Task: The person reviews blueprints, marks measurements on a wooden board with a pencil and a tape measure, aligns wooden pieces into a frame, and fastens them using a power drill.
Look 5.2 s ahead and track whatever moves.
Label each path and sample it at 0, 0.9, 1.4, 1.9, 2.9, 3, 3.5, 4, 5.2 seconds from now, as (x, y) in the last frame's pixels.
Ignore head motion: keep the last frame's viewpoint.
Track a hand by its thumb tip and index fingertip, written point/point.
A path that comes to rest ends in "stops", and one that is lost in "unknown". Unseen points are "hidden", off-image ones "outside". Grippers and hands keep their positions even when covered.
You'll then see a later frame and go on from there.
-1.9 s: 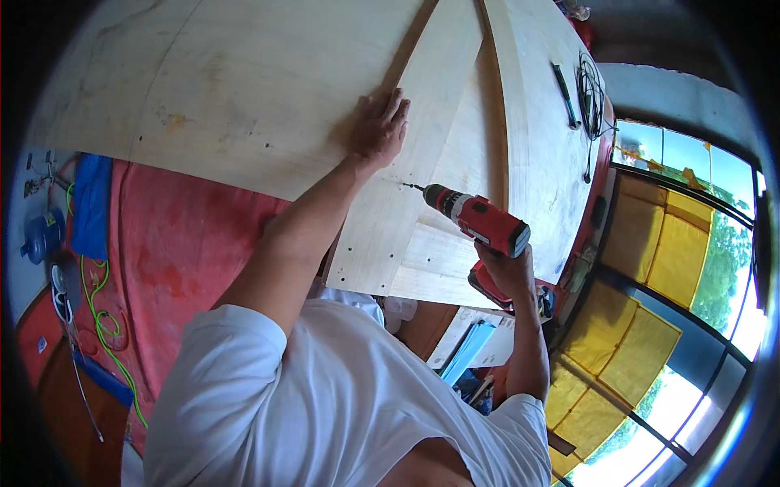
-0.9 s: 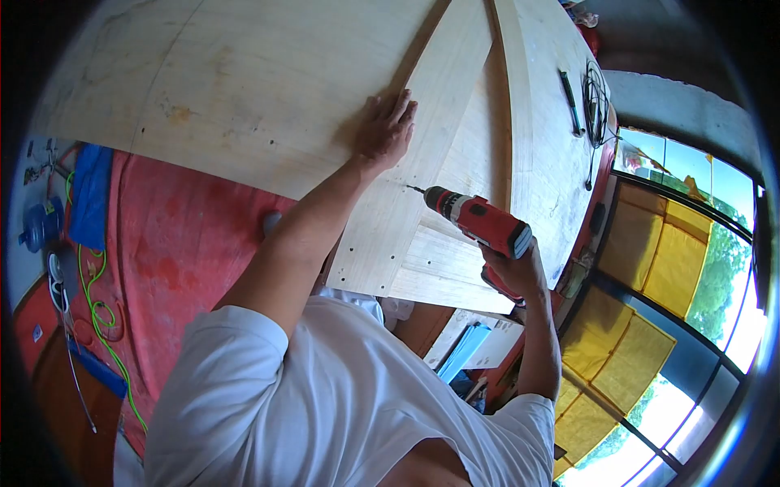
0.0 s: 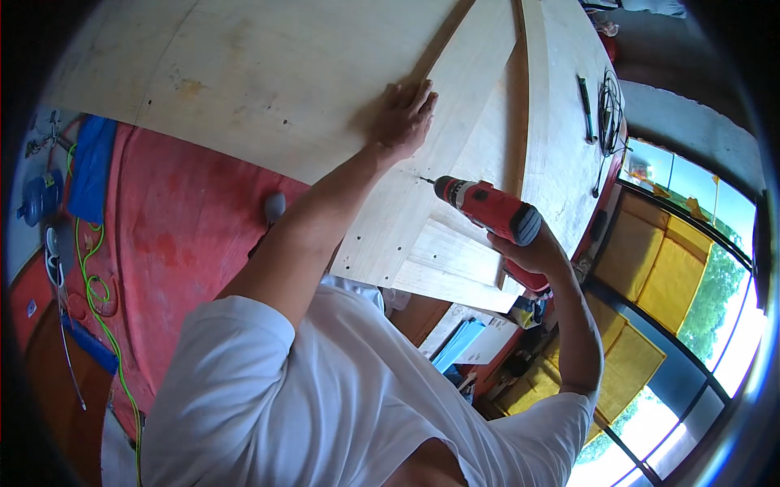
red and black cordless drill: (492, 208) (492, 209) (490, 207) (487, 206) (479, 203) (479, 203) (477, 198) (474, 199) (728, 186)
right hand: (494, 238)/(497, 217) (494, 239)/(497, 217) (493, 237)/(496, 217) (490, 241)/(495, 217) (489, 254)/(498, 215) (490, 253)/(495, 214) (495, 235)/(491, 213) (488, 234)/(489, 220) (553, 118)/(555, 113)

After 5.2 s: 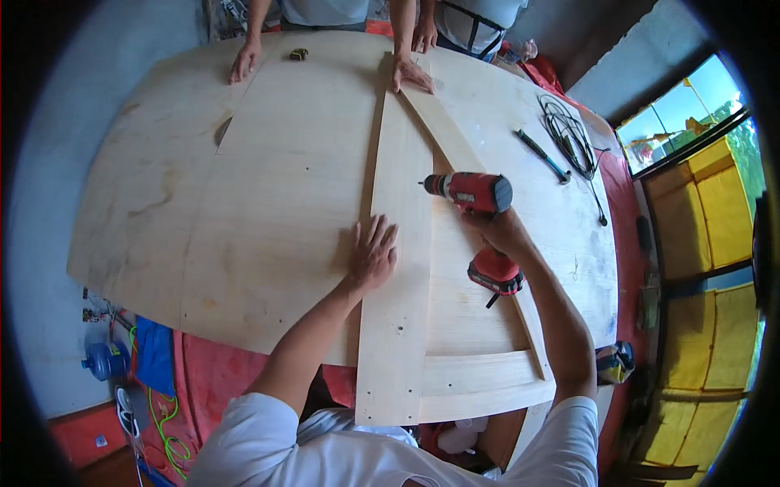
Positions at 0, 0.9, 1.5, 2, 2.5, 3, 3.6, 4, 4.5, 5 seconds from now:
red and black cordless drill: (475, 192) (433, 120) (429, 27) stops
left hand: (394, 248)/(394, 224) (402, 206)/(405, 190) (404, 209)/(407, 192) (400, 205)/(404, 188) (380, 291)/(375, 268) stops
right hand: (466, 218)/(471, 209) (425, 122)/(440, 113) (508, 410)/(509, 411) (473, 411)/(460, 396) (473, 408)/(462, 389) (470, 406)/(458, 389) (470, 407)/(459, 390) (469, 406)/(457, 390) (470, 407)/(459, 388) (474, 411)/(461, 387)

